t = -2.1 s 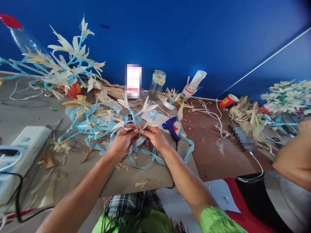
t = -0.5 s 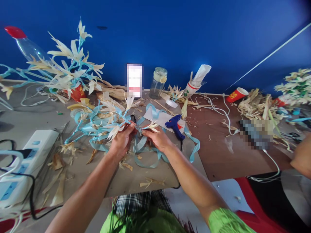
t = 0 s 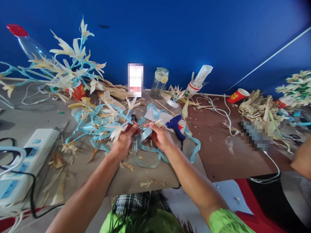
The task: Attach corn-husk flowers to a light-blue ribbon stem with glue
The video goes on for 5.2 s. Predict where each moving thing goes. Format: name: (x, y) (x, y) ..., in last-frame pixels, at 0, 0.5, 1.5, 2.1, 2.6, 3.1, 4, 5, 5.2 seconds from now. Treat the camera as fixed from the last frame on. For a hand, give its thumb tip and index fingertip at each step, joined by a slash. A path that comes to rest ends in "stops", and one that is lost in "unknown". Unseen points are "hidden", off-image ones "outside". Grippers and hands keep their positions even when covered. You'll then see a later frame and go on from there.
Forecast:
corn-husk flower sprig with light-blue stem: (131, 121) (131, 122) (128, 121) (120, 119) (121, 120) (127, 122) (134, 123) stops
long light-blue ribbon: (146, 148) (145, 148) (144, 148) (142, 150) (142, 149) (149, 152) (154, 149) stops
left hand: (139, 125)/(137, 125) (139, 126)/(137, 127) (137, 124)/(136, 126) (124, 119)/(123, 122) (129, 121)/(130, 124) (133, 123)/(133, 127) (139, 127)/(139, 126) stops
right hand: (150, 123)/(147, 128) (151, 124)/(147, 127) (151, 125)/(140, 131) (156, 117)/(141, 126) (140, 134)/(140, 131) (146, 129)/(147, 131) (155, 125)/(157, 127) (156, 128)/(157, 130) (156, 128)/(157, 130)

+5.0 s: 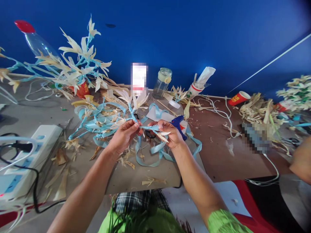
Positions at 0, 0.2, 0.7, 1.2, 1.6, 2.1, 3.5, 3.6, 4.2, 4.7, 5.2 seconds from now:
left hand: (140, 124)/(141, 125) (141, 125)/(141, 125) (143, 126)/(140, 126) (141, 126)/(140, 122) (142, 124)/(147, 131) (143, 127)/(142, 128) (144, 131)/(140, 129) (144, 131)/(140, 128) (143, 126)/(142, 125) (138, 121)/(139, 125) (138, 122)/(138, 128)

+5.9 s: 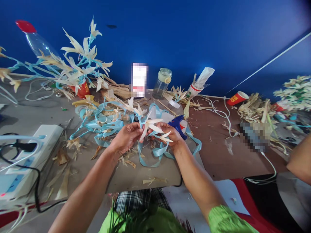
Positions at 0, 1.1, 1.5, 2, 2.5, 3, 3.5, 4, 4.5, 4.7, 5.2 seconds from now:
corn-husk flower sprig with light-blue stem: (142, 122) (140, 124) (138, 123) (136, 122) (136, 122) (140, 122) (140, 122) (134, 120) stops
long light-blue ribbon: (158, 151) (158, 153) (154, 153) (150, 154) (148, 156) (147, 156) (152, 153) (150, 146) (146, 148) (146, 148) (146, 141)
left hand: (146, 130)/(144, 131) (146, 128)/(139, 133) (144, 126)/(137, 130) (141, 125)/(135, 130) (141, 125)/(136, 129) (144, 127)/(138, 131) (145, 128)/(139, 132) (142, 124)/(137, 130) (141, 124)/(136, 132) (141, 124)/(136, 132) (139, 124)/(132, 128)
right hand: (159, 130)/(159, 130) (156, 132)/(157, 133) (153, 134)/(154, 135) (147, 139)/(150, 140) (148, 132)/(147, 132) (141, 138)/(144, 137) (142, 138)/(140, 139) (146, 130)/(143, 127) (144, 133)/(141, 125) (144, 133)/(140, 125) (153, 127)/(147, 121)

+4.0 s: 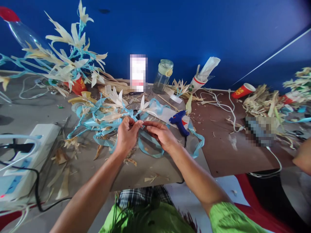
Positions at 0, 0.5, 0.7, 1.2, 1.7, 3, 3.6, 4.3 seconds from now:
corn-husk flower sprig with light-blue stem: (134, 117) (133, 119) (132, 119) (131, 117) (135, 117) (139, 120) (141, 121) (145, 117)
long light-blue ribbon: (151, 144) (147, 146) (146, 146) (146, 138) (149, 143) (152, 149) (154, 155) (153, 153)
left hand: (141, 121)/(136, 127) (140, 120)/(136, 129) (141, 121)/(136, 129) (139, 121)/(131, 126) (141, 122)/(133, 127) (144, 124)/(137, 129) (145, 125)/(139, 130) (149, 126)/(150, 124)
right hand: (147, 128)/(143, 124) (144, 130)/(140, 122) (144, 131)/(140, 122) (154, 124)/(147, 117) (150, 126)/(151, 121) (145, 130)/(146, 130) (147, 131)/(145, 134) (149, 127)/(154, 126)

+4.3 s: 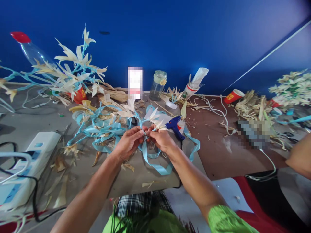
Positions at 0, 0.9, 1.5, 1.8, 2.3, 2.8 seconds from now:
corn-husk flower sprig with light-blue stem: (141, 124) (134, 129) (137, 126) stops
long light-blue ribbon: (150, 158) (153, 159) (155, 158) (158, 156) stops
right hand: (146, 133)/(150, 131) (146, 133)/(147, 133) (150, 128)/(150, 128) (151, 127)/(151, 128) stops

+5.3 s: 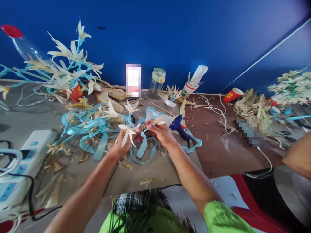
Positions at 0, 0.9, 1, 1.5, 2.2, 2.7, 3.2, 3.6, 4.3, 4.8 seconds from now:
corn-husk flower sprig with light-blue stem: (131, 124) (126, 125) (127, 124) (134, 126) (140, 128) (139, 129) (140, 129) (136, 127) (136, 126) (132, 126)
long light-blue ribbon: (143, 147) (138, 146) (139, 146) (147, 150) (150, 152) (150, 153) (150, 153) (151, 153) (150, 149) (152, 147)
left hand: (144, 130)/(140, 136) (140, 130)/(137, 126) (140, 130)/(137, 126) (140, 135)/(139, 136) (140, 139)/(140, 141) (141, 143)/(142, 144) (143, 141)/(143, 144) (143, 138)/(145, 133) (144, 137)/(143, 137) (141, 134)/(140, 136)
right hand: (148, 125)/(150, 128) (152, 130)/(150, 135) (151, 132)/(149, 138) (145, 134)/(145, 135) (147, 134)/(148, 136) (149, 134)/(149, 136) (149, 133)/(149, 136) (150, 129)/(151, 132) stops

